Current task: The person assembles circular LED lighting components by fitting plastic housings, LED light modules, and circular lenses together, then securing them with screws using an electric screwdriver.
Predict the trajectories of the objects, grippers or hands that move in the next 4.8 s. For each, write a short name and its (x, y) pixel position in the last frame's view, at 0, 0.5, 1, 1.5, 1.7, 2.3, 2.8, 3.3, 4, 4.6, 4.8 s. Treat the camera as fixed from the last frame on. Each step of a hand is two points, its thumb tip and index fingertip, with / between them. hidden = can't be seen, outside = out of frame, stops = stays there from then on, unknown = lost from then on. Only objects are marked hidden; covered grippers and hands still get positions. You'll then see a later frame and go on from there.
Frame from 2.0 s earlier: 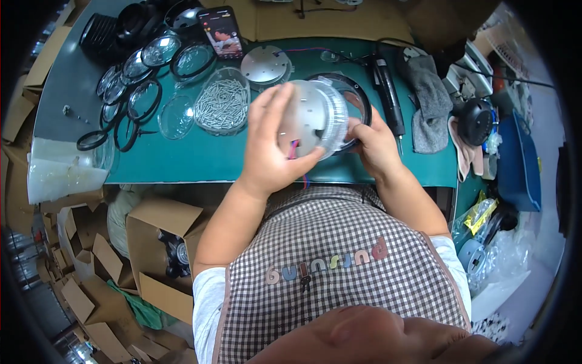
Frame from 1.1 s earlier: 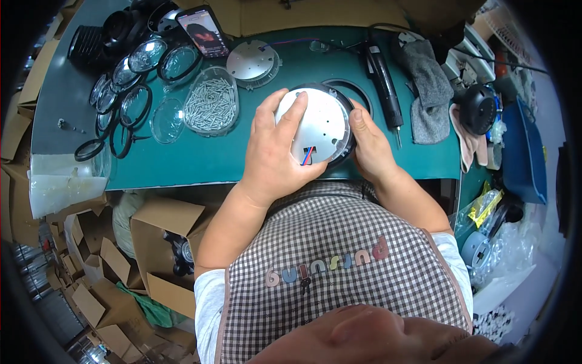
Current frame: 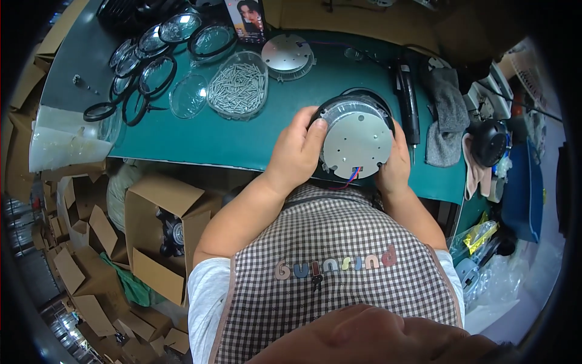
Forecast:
round LED module with silver back plate and wires: (356, 142) (357, 147) (362, 134) (372, 114) (373, 115) (370, 112) (372, 121) (372, 121) (372, 121) (372, 121) hidden
clear circular lens with black rim: (353, 130) (357, 131) (364, 129) (364, 116) (362, 117) (365, 117) (363, 120) (363, 120) (363, 120) hidden hidden
black domed plastic housing: outside outside outside outside outside outside outside outside (292, 90) (330, 102) (340, 100)
left hand: (321, 120)/(322, 109) (327, 128)/(324, 116) (335, 114)/(330, 110) (349, 99)/(342, 96) (349, 98)/(345, 89) (351, 94)/(345, 84) (199, 41)/(192, 35) (214, 21)/(211, 15) (243, 121)/(249, 112) (289, 79)/(303, 63) (292, 65)/(316, 60)
right hand: (387, 131)/(375, 112) (389, 134)/(382, 116) (396, 127)/(387, 112) (360, 162)/(356, 156) (365, 149)/(360, 148) (428, 150)/(406, 134) (426, 128)/(409, 121) (421, 129)/(407, 124) (412, 105)/(398, 98) (385, 104)/(376, 97) (372, 126)/(363, 118)

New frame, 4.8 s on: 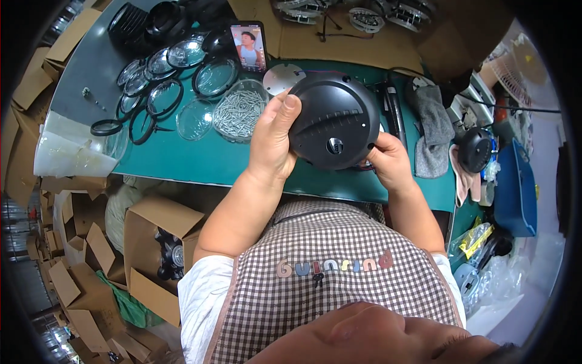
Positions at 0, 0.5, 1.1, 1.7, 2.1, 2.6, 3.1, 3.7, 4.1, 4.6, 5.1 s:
clear circular lens with black rim: hidden hidden hidden hidden hidden (397, 156) (386, 164) (375, 173) (387, 159) (385, 163) (400, 178)
black domed plastic housing: (333, 121) (350, 135) (356, 130) (361, 133) (358, 129) (371, 147) (362, 159) (365, 164) (383, 164) (394, 174) (386, 173)
left hand: (293, 92)/(312, 87) (316, 103)/(332, 104) (340, 108)/(341, 110) (363, 128)/(344, 114) (356, 118)/(333, 108) (336, 129)/(337, 109) (361, 204)/(334, 108) (355, 213)/(329, 116) (374, 211)/(346, 97) (378, 222)/(369, 109) (359, 230)/(365, 130)
right hand: (362, 145)/(355, 139) (368, 156)/(376, 118) (399, 154)/(404, 128) (386, 159)/(391, 139) (388, 155)/(395, 134) (422, 150)/(381, 107) (392, 192)/(375, 118) (370, 207)/(369, 120) (388, 198)/(387, 114) (393, 192)/(381, 115) (420, 193)/(380, 130)

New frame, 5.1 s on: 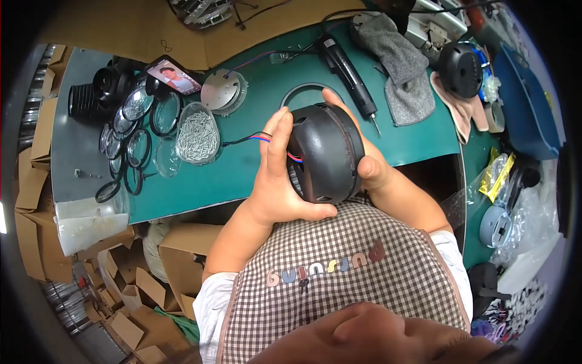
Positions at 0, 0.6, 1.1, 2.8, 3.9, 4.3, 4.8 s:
clear circular lens with black rim: (353, 148) (342, 145) (342, 145) (340, 147) (310, 153) hidden hidden
black domed plastic housing: (323, 153) (310, 151) (310, 151) (311, 152) (310, 178) (309, 168) (313, 109)
left hand: (331, 217)/(287, 112) (326, 204)/(277, 110) (327, 208)/(278, 113) (331, 208)/(274, 117) (308, 211)/(286, 149) (301, 172)/(286, 135) (290, 95)/(288, 88)
right hand: (373, 164)/(321, 96) (354, 167)/(321, 94) (353, 171)/(317, 95) (343, 195)/(316, 101) (336, 205)/(323, 136) (330, 173)/(325, 128) (337, 95)/(335, 77)

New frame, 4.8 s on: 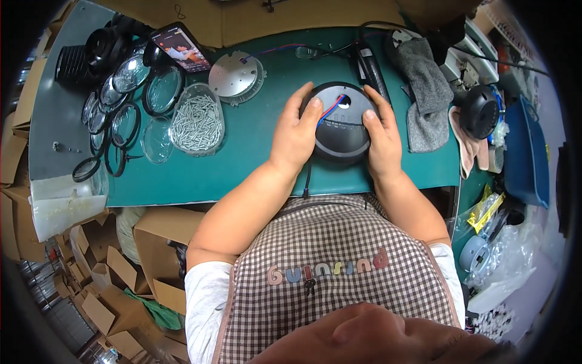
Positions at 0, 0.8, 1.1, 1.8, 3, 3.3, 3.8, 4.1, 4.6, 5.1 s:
small silver screw: hidden hidden hidden (182, 135) (309, 86) (310, 87) (312, 90) hidden hidden hidden
left hand: (318, 100)/(311, 89) (254, 117)/(249, 99) (197, 136)/(186, 125) (190, 126)/(187, 125) (300, 86)/(297, 84) (307, 87)/(303, 86) (311, 84)/(308, 83) (311, 87)/(308, 80) (322, 99)/(315, 84) (323, 100)/(314, 83)
right hand: (366, 112)/(365, 90) (362, 114)/(367, 77) (254, 146)/(239, 128) (212, 116)/(208, 116) (379, 99)/(381, 98) (373, 100)/(375, 100) (376, 98)/(377, 98) (381, 98)/(382, 98) (376, 96)/(378, 97) (384, 91)/(376, 90)

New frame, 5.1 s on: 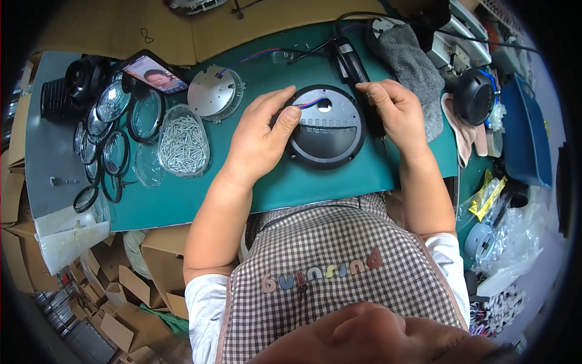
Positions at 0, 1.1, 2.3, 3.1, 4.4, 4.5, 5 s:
small silver screw: hidden hidden (228, 163) (266, 153) (293, 153) stops
small silver screw: hidden hidden (228, 181) (363, 137) (366, 145) (368, 147) (352, 153)
left hand: (301, 110)/(291, 91) (180, 141)/(177, 140) (213, 168)/(229, 168) (259, 160)/(262, 145) (285, 158)/(289, 145) (286, 161)/(287, 147) (287, 166)/(285, 153)
right hand: (367, 89)/(359, 88) (205, 174)/(193, 159) (232, 164)/(229, 165) (371, 140)/(362, 129) (373, 144)/(372, 138) (373, 146)/(373, 139) (355, 162)/(356, 151)

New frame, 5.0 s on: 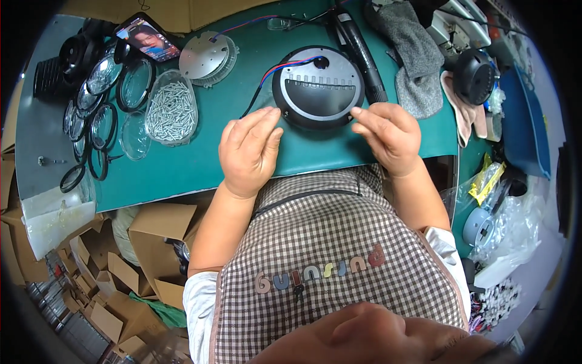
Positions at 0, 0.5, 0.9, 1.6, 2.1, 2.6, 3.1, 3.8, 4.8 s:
black electric screwdriver: (361, 57) (361, 57) (361, 57) (376, 44) outside outside outside outside (449, 20)
left hand: (280, 128)/(278, 112) (283, 127)/(279, 111) (281, 127)/(276, 112) (339, 133)/(331, 85) (345, 135)/(339, 91) (346, 142)/(342, 97) (345, 141)/(342, 94) (343, 138)/(340, 97) (338, 141)/(339, 98)
right hand: (353, 126)/(355, 112) (347, 131)/(362, 118) (357, 125)/(365, 118) (373, 51)/(382, 11) (428, 33)/outside (286, 23)/outside (256, 50)/(258, 5) (250, 45)/outside (450, 39)/outside

